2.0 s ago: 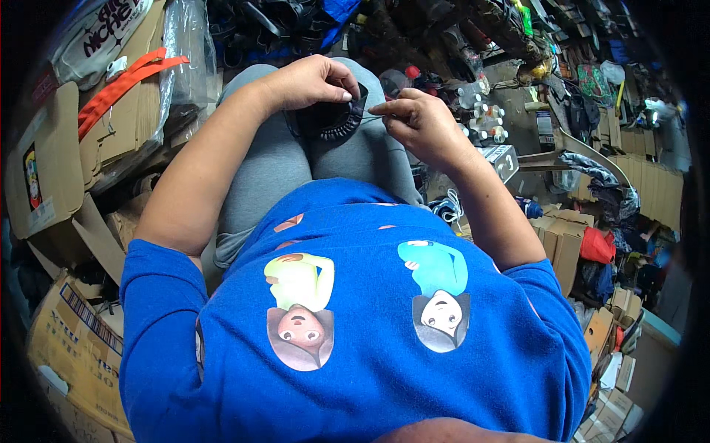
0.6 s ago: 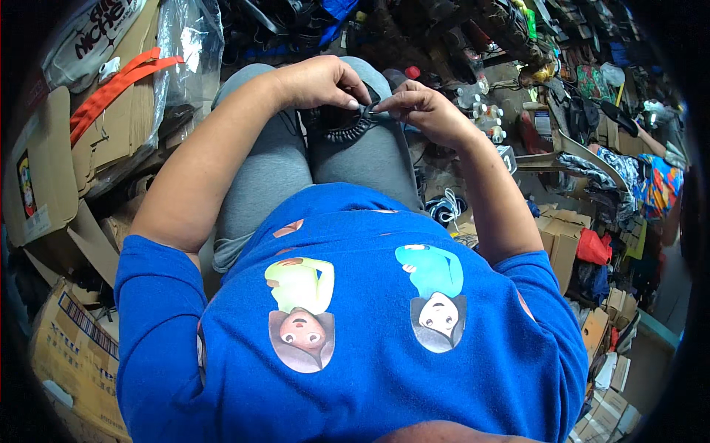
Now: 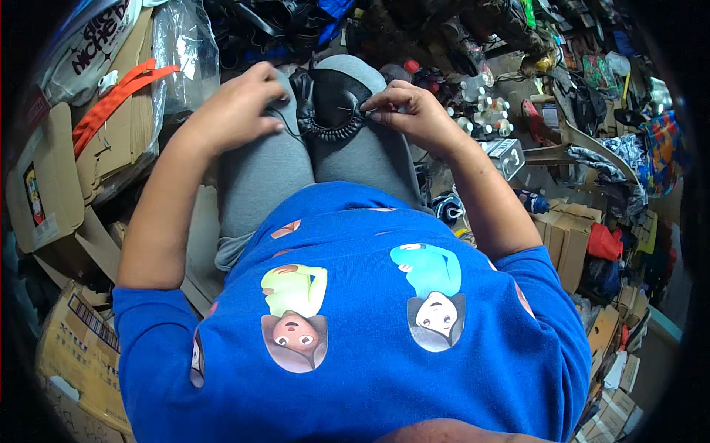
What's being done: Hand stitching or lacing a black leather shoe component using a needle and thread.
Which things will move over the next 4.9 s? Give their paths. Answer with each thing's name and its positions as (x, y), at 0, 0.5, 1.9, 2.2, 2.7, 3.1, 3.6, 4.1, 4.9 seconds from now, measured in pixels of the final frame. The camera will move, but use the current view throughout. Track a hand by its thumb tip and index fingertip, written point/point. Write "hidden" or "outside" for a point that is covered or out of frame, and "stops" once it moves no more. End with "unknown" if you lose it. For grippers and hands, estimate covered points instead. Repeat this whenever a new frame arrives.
black thread: (288, 125) (266, 81) (230, 118) (233, 115) (363, 111) (371, 118) (377, 117) (287, 109) (272, 120)
metal sewing needle: (348, 110) (348, 107) (348, 108) (337, 105) (330, 104) hidden hidden hidden hidden
metal sewing needle: hidden (312, 108) (336, 109) (358, 107) (363, 106) hidden hidden hidden hidden
left hand: (283, 114)/(285, 95) (268, 120)/(292, 108) (317, 117)/(328, 106) (324, 111)/(329, 97) (313, 109)/(308, 104) (328, 106)/(331, 99) (328, 104)/(335, 101) (240, 112)/(251, 106) (220, 145)/(211, 140)
right hand: (376, 118)/(366, 108) (379, 135)/(359, 116) (371, 125)/(356, 109) (360, 116)/(353, 106) (370, 111)/(375, 109) (391, 129)/(392, 126) (395, 93)/(396, 84) (404, 111)/(395, 107) (424, 102)/(415, 107)

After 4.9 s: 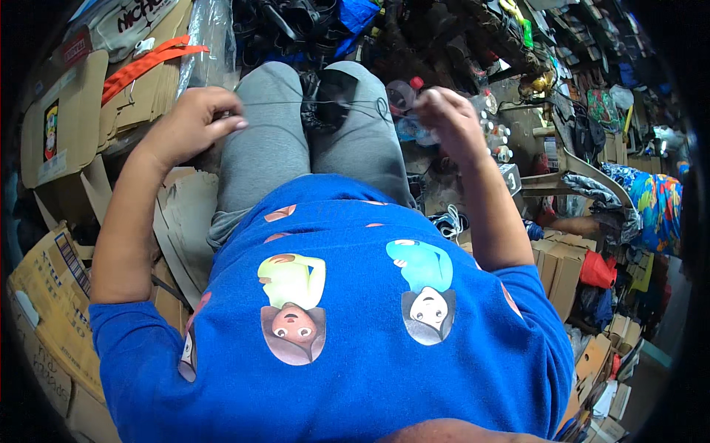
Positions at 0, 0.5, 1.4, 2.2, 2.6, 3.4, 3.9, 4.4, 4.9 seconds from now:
black leather shoe upper: (328, 100) (334, 101) (334, 112) (333, 112) (332, 113) (331, 114) (332, 116) (331, 119) (333, 111)
black thread: (283, 103) (265, 88) (381, 116) (377, 120) (376, 120) (375, 123) (374, 120) stops
metal sewing needle: hidden hidden (366, 107) (364, 111) (363, 111) (365, 112) (368, 120) (357, 119) hidden
right hand: (420, 104)/(412, 110) (510, 182)/(512, 177) (377, 112)/(372, 105) (375, 115)/(371, 109) (373, 115)/(370, 110) (376, 116)/(372, 110) (369, 129)/(366, 117) (377, 120)/(362, 116) (371, 105)/(371, 98)

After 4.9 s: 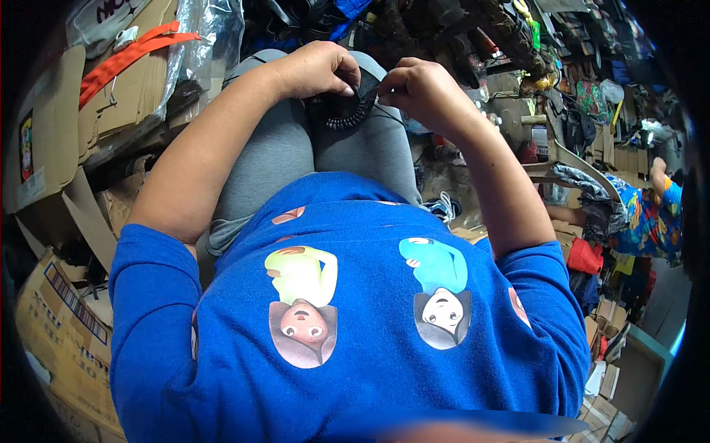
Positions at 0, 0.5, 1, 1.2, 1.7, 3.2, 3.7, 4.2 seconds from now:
black thread: (383, 113) (386, 112) (395, 98) (396, 113) (389, 109) (383, 111) stops
left hand: (344, 94)/(351, 86) (324, 91)/(328, 67) (289, 12)/(314, 35) (272, 19)/(265, 47) (223, 48)/(232, 29) (359, 93)/(369, 91) stops
right hand: (384, 101)/(383, 94) (381, 92)/(377, 91) (448, 65)/(430, 73) (458, 85)/(453, 117) (461, 113)/(459, 103) (396, 109)/(386, 103) (392, 111)/(384, 104) (393, 105)/(380, 97)

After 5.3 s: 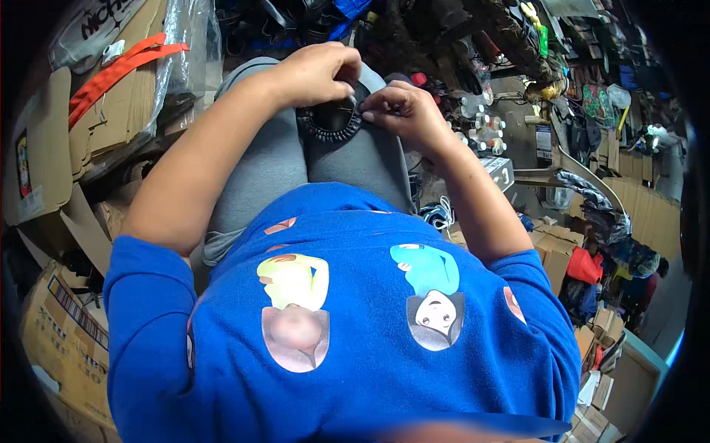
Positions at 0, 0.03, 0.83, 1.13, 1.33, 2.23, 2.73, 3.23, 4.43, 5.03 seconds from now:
black thread: hidden hidden (233, 88) (233, 86) (232, 87) (232, 85) (230, 85) (230, 84) (230, 103) (241, 99)
metal sewing needle: hidden hidden (348, 111) (341, 117) (340, 111) (344, 108) (344, 110) (348, 111) (343, 109) (365, 109)
left hand: (336, 91)/(352, 84) (329, 87)/(347, 78) (316, 115)/(331, 108) (312, 114)/(328, 109) (312, 116)/(328, 110) (315, 105)/(330, 100) (316, 108)/(330, 104) (324, 110)/(335, 106) (316, 104)/(326, 103) (340, 116)/(340, 106)
right hand: (370, 119)/(366, 107) (373, 119)/(367, 108) (385, 138)/(365, 118) (395, 128)/(366, 113) (393, 135)/(366, 117) (388, 119)/(366, 111) (383, 120)/(365, 111) (380, 123)/(363, 111) (377, 123)/(361, 110) (361, 117)/(357, 109)

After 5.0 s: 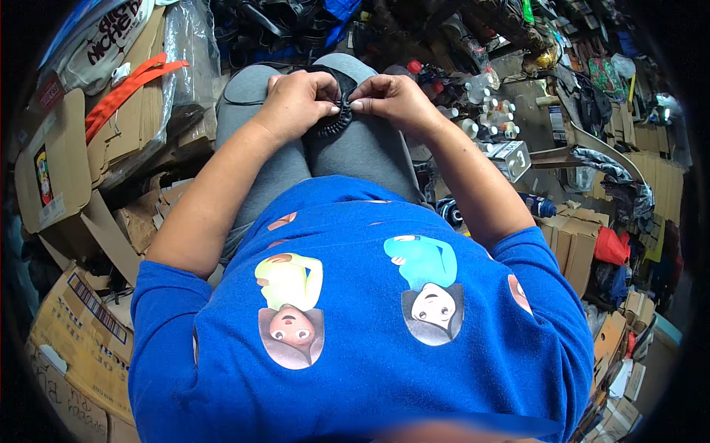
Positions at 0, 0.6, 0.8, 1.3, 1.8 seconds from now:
black thread: (236, 102) (362, 108) (372, 113) stops
metal sewing needle: (358, 99) (378, 97) (373, 100) hidden hidden
left hand: (334, 108)/(334, 100) (321, 102)/(322, 97) stops
right hand: (355, 108)/(351, 101) (372, 109)/(377, 105) (393, 118)/(393, 119) (412, 104)/(414, 99) (393, 130)/(394, 125)

